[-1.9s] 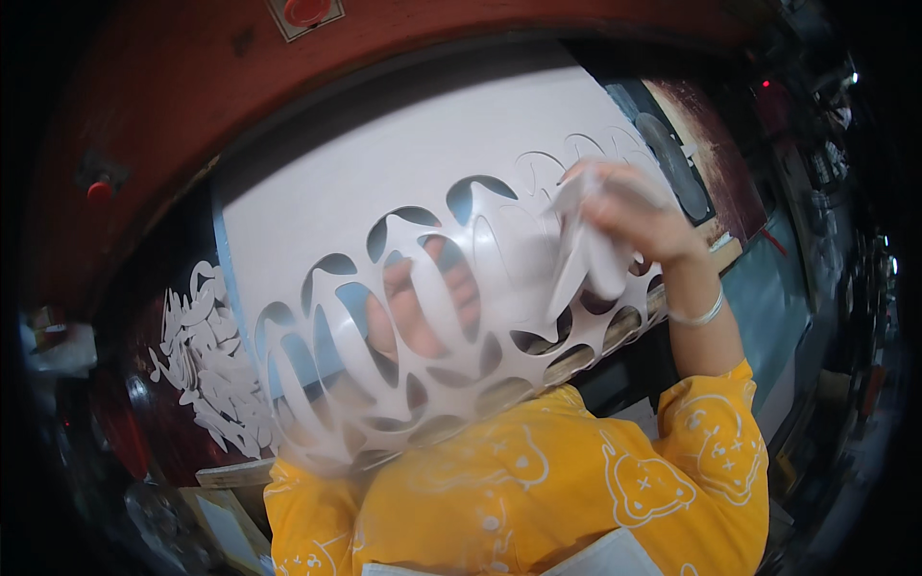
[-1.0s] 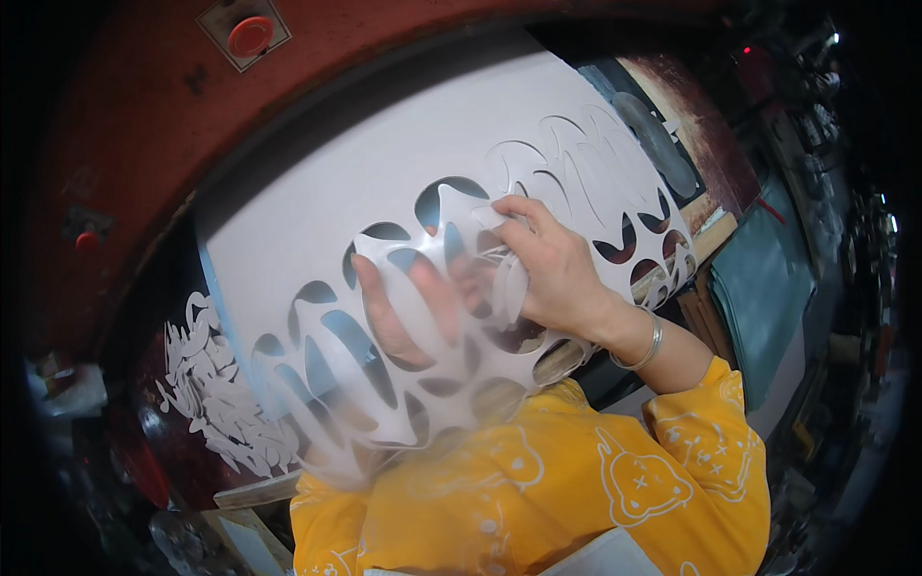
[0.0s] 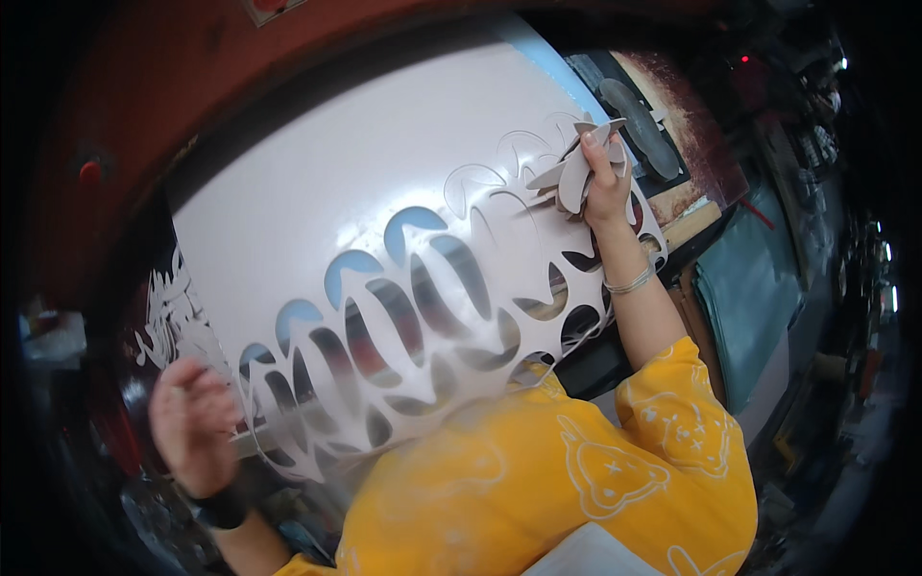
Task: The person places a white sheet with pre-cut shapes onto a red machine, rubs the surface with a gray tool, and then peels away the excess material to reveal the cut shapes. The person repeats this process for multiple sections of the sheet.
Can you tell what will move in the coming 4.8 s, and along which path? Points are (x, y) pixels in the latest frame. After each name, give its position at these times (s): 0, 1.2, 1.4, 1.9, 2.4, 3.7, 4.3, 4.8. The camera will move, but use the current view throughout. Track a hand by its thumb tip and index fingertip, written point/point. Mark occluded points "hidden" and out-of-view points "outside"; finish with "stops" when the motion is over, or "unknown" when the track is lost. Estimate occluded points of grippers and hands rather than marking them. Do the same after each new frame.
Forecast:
white sheet with pre-cut shapes: (396, 230) (429, 196) (429, 191) (409, 199) (444, 185) (448, 173) (487, 159) (456, 196)
bunch of white cut-out pieces: (579, 166) (527, 216) (554, 202) (485, 162) (606, 196) (641, 84) (670, 109) (639, 191)
left hand: (198, 376)/(215, 355) (430, 215)/(460, 244) (446, 216)/(479, 223) (438, 224)/(468, 204) (521, 213)/(533, 217) (497, 158)/(529, 153) (553, 263)/(522, 223) (579, 166)/(604, 178)
right hand: (586, 138)/(581, 132) (522, 226)/(520, 194) (535, 201)/(531, 170) (479, 168)/(471, 150) (594, 182)/(574, 168) (631, 69)/(590, 25) (677, 77)/(656, 71) (637, 174)/(618, 151)

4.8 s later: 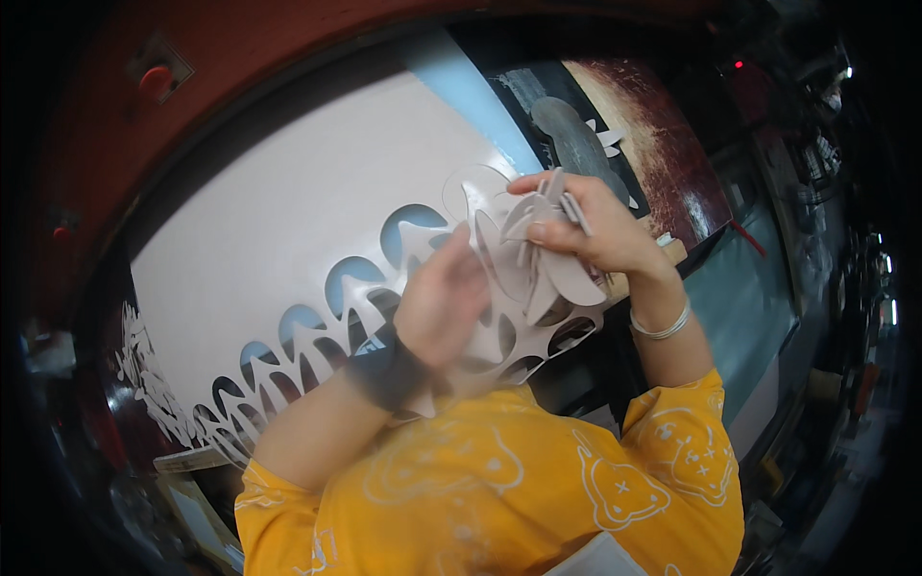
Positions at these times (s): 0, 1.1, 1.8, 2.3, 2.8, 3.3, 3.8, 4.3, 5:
white sheet with pre-cut shapes: (353, 252) (346, 246) (333, 247) stops
bunch of white cut-out pieces: (550, 248) (606, 182) (572, 104) (165, 233) (128, 364) hidden hidden hidden hidden
left hand: (461, 226)/(503, 234) (446, 186)/(487, 196) (449, 296)/(458, 242) (294, 283)/(252, 247) (300, 257)/(282, 237) (232, 357)/(213, 311) (252, 362)/(248, 336) (243, 355)/(238, 341) (251, 361)/(248, 351)
right hand: (533, 235)/(522, 200) (609, 148)/(590, 122) (583, 66)/(558, 62) (149, 191)/(158, 194) (118, 336)/(115, 274) (248, 267)/(212, 240) (317, 274)/(253, 247) (321, 307)/(249, 255) (336, 286)/(246, 258)

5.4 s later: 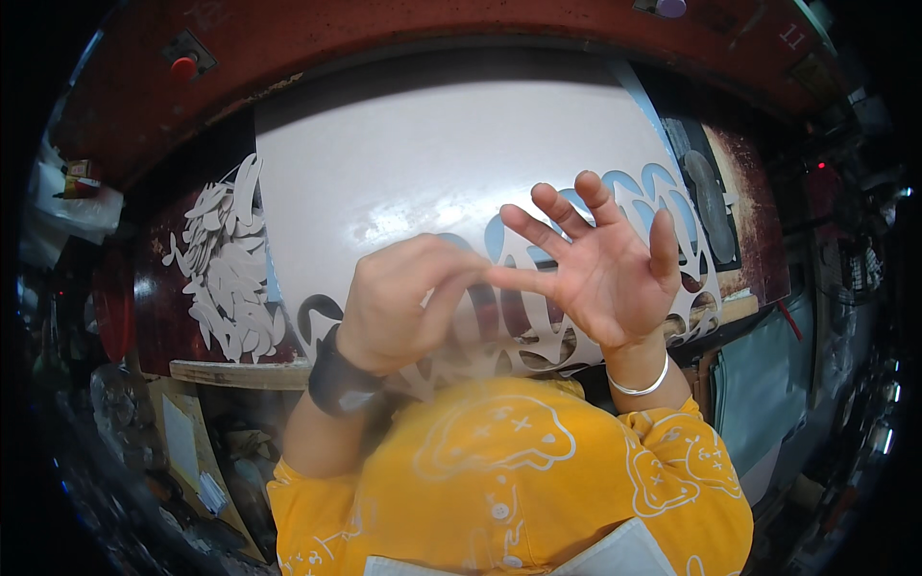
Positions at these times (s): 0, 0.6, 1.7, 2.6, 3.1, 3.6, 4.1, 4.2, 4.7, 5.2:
left hand: (465, 274)/(478, 264) (461, 275)/(469, 269) (439, 271)/(439, 298) (462, 276)/(469, 255) (461, 265)/(464, 252) (455, 268)/(460, 261) (470, 313)/(477, 320) (457, 313)/(459, 318) (359, 265)/(335, 216) (249, 182)/(225, 172)

